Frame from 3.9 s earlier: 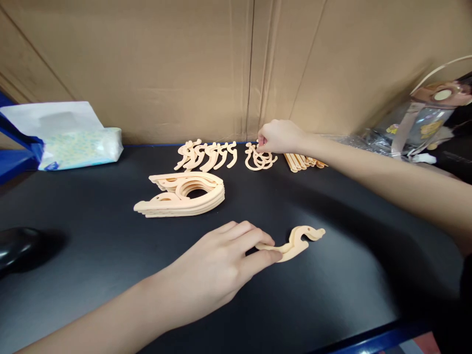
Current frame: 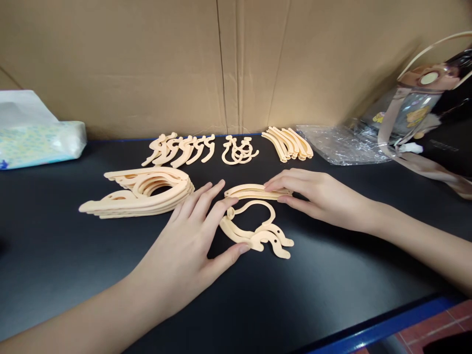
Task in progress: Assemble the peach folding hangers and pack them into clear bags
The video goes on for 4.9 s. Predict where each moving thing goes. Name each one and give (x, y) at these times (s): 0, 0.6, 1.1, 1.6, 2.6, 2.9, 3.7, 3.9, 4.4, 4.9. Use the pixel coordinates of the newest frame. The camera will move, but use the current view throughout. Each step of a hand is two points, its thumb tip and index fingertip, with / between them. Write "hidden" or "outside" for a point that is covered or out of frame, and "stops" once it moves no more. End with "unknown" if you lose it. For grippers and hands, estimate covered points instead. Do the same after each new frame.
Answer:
peach hanger hook: (258, 203) (258, 203) (258, 203) (258, 203) (257, 208) (270, 208) (260, 193) (261, 192) (283, 151) (285, 152)
peach notched hanger end piece: (254, 242) (254, 242) (254, 242) (254, 242) (255, 253) stops
left hand: (245, 241)/(238, 200) (241, 241)/(242, 209) (241, 239)/(246, 211) (244, 242)/(247, 213) (241, 248)/(253, 240) (232, 233)/(247, 220) (246, 261)/(258, 264) (246, 259)/(265, 261) (235, 226)/(237, 209) (233, 226)/(234, 210)
right hand: (280, 198)/(265, 195) (277, 200)/(267, 189) (276, 201)/(266, 193) (278, 197)/(267, 194) (278, 211)/(267, 218) (278, 194)/(271, 196) (266, 263)/(241, 234) (265, 268)/(246, 240) (281, 187)/(275, 177) (281, 184)/(278, 176)

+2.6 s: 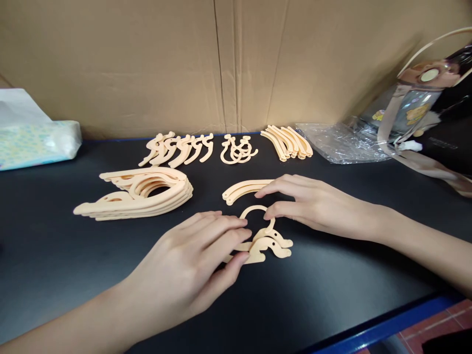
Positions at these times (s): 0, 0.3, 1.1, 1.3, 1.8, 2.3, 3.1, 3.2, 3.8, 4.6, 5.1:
peach hanger hook: (257, 208) (270, 208) (260, 194) (261, 192) (282, 150) (285, 151) (286, 150) (286, 150) (276, 161) (262, 199) (270, 179)
peach grooved hanger arm: (249, 190) (249, 190) (249, 190) (249, 190) (249, 190) (249, 190) (249, 190) (249, 190) (233, 205) (224, 229) (228, 236)
peach notched hanger end piece: (254, 255) (254, 256) (254, 256) (254, 256) (254, 256) (254, 256) (254, 256) (254, 256) (254, 256) (254, 256) (267, 238)
left hand: (240, 249)/(253, 241) (232, 234)/(246, 220) (245, 263)/(258, 266) (246, 261)/(265, 263) (234, 227)/(236, 209) (232, 227)/(233, 210) (231, 227)/(234, 209) (231, 227)/(234, 209) (231, 229)/(234, 209) (234, 232)/(230, 243) (223, 237)/(220, 248)
right hand: (278, 211)/(267, 218) (278, 194)/(270, 196) (266, 265)/(240, 236) (265, 271)/(245, 242) (280, 186)/(275, 177) (280, 184)/(278, 175) (280, 181)/(279, 170) (280, 180)/(279, 170) (286, 194)/(275, 183) (277, 255)/(256, 249) (278, 227)/(270, 225)

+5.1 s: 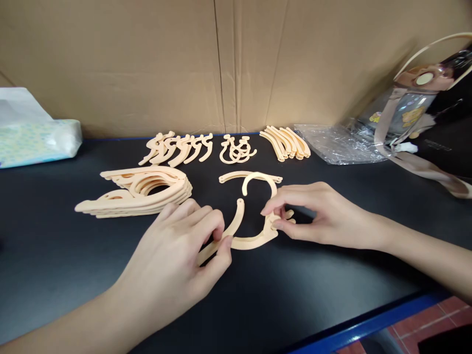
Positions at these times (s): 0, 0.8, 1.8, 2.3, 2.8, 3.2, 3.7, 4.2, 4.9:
peach hanger hook: (267, 179) (271, 175) (268, 175) (271, 176) (281, 179) (280, 175) (276, 179) (274, 182) (278, 178)
peach notched hanger end piece: (264, 236) (269, 258) stops
left hand: (221, 235)/(218, 245) (230, 238)/(240, 229) (239, 234)/(239, 239) (236, 233)/(238, 241) (236, 232)/(239, 239) (235, 231)/(236, 237) (238, 235)/(238, 247) (236, 234)/(239, 240) (242, 236)/(249, 235)
right hand: (275, 225)/(267, 223) (261, 213)/(250, 199) (259, 223)/(254, 216) (257, 226)/(254, 221) (254, 232)/(245, 224) (257, 228)/(267, 217) (257, 231)/(267, 224) (251, 236)/(258, 227) (254, 239)/(255, 232)

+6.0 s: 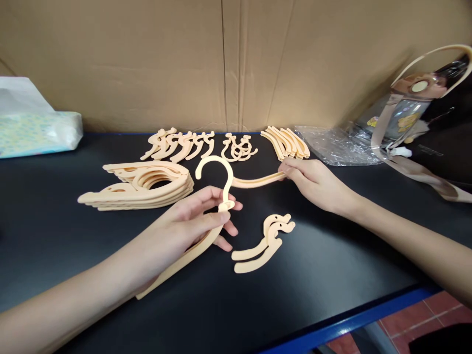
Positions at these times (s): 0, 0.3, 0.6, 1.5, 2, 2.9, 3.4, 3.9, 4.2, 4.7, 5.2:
peach hanger hook: (223, 164) (224, 169) (235, 174) (247, 180) (251, 188) (235, 179) (240, 123) (281, 125) (284, 133) (267, 166) (267, 163)
peach grooved hanger arm: (193, 254) (193, 259) (197, 262) (198, 264) (206, 264) (210, 221) (231, 196) (249, 196) (252, 195) (252, 210) (255, 210)
peach grooved hanger arm: (257, 183) (268, 203) (272, 205) (274, 211) (275, 214) (269, 206) (278, 179) (291, 180) (291, 181) (293, 189) (301, 187)
left hand: (234, 209)/(237, 207) (236, 200)/(241, 204) (240, 206)/(251, 204) (242, 221)/(257, 218) (247, 234)/(263, 245) (243, 220)/(250, 225) (228, 208)/(237, 194) (234, 214)/(246, 195) (226, 207)/(244, 192) (237, 228)/(251, 210) (250, 261)/(254, 246)
right hand: (281, 167)/(290, 181) (273, 175)/(306, 183) (275, 175)/(308, 185) (278, 172)/(314, 190) (278, 175)/(314, 193) (276, 173)/(312, 187) (288, 159)/(309, 185) (276, 183)/(290, 175) (279, 182)/(289, 182) (280, 187)/(284, 185) (285, 234)/(279, 222)

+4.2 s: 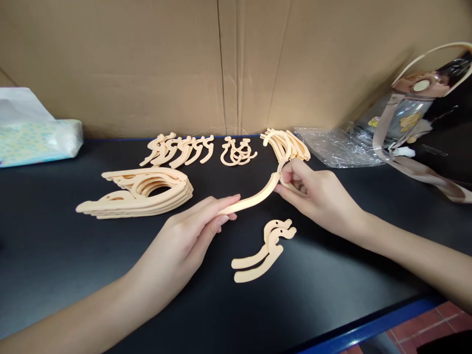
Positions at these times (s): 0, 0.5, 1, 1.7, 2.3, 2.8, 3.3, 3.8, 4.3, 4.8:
peach hanger hook: (283, 138) (267, 171) (266, 168) (266, 168) (266, 168) (268, 169) (270, 168) (270, 169) (269, 171) (267, 174)
peach grooved hanger arm: (252, 202) (252, 217) (256, 216) (256, 216) (256, 216) (254, 218) (252, 221) (251, 220) (251, 225) (254, 234)
peach grooved hanger arm: (291, 187) (294, 194) (302, 193) (302, 193) (302, 193) (329, 191) (322, 192) (319, 189) stops
peach notched hanger end piece: (263, 250) (263, 250) (263, 250) (262, 248) (255, 252) (233, 235) (217, 230) (218, 236) (174, 251) (172, 255)
left hand: (226, 215)/(243, 198) (237, 235)/(251, 216) (250, 270)/(254, 254) (236, 252)/(243, 258) (251, 275)/(253, 252) (228, 243)/(225, 255) (234, 237)/(207, 244) (237, 238)/(210, 244) (240, 242)/(208, 251) (239, 251)/(206, 260)
right hand: (279, 187)/(290, 187) (281, 191)/(284, 189) (286, 240)/(281, 228) (292, 255)/(290, 248) (287, 271)/(285, 259) (266, 236)/(256, 215) (264, 225)/(265, 220) (263, 225)/(266, 220) (264, 229)/(265, 224) (269, 235)/(267, 231)

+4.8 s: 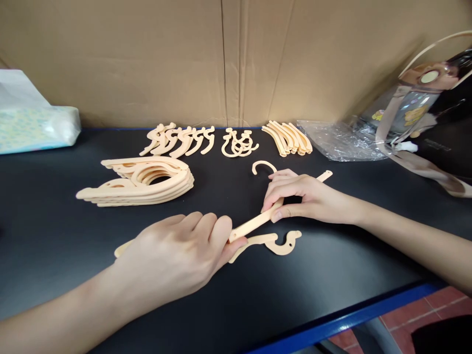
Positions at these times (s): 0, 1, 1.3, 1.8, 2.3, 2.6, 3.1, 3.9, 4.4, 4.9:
peach hanger hook: (268, 164) (270, 161) (265, 162) (261, 182) (254, 186) (251, 183) (246, 192) (243, 195) (238, 197) (242, 190)
peach grooved hanger arm: (254, 223) (258, 212) (254, 208) (257, 221) (248, 212) (238, 208) (221, 192) (220, 187) (217, 194) (216, 190)
peach grooved hanger arm: (320, 179) (296, 184) (291, 187) (299, 202) (297, 205) (283, 207) (265, 217) (258, 216) (266, 235) (277, 220)
peach notched hanger end piece: (173, 241) (243, 196) (240, 193) (235, 188) (231, 183) (234, 174) (232, 176) (237, 177) (240, 182) (244, 177)
peach notched hanger end piece: (268, 240) (268, 240) (268, 240) (268, 240) (268, 240) (268, 240) (268, 240) (268, 240) (308, 220) (309, 195)
left hand: (240, 239)/(207, 247) (220, 216)/(245, 220) (230, 224)/(246, 217) (214, 221)/(248, 217) (227, 214)/(240, 197) (240, 225)/(241, 196) (240, 224)/(228, 204) (239, 226)/(227, 218) (259, 235)/(260, 219) (276, 221)/(277, 229)
right hand: (269, 223)/(267, 220) (278, 203)/(267, 187) (270, 204)/(264, 192) (276, 230)/(270, 214) (283, 218)/(266, 222) (275, 218)/(262, 219) (291, 220)/(312, 235) (301, 181)/(304, 190) (295, 213)/(307, 195) (305, 199)/(301, 204)

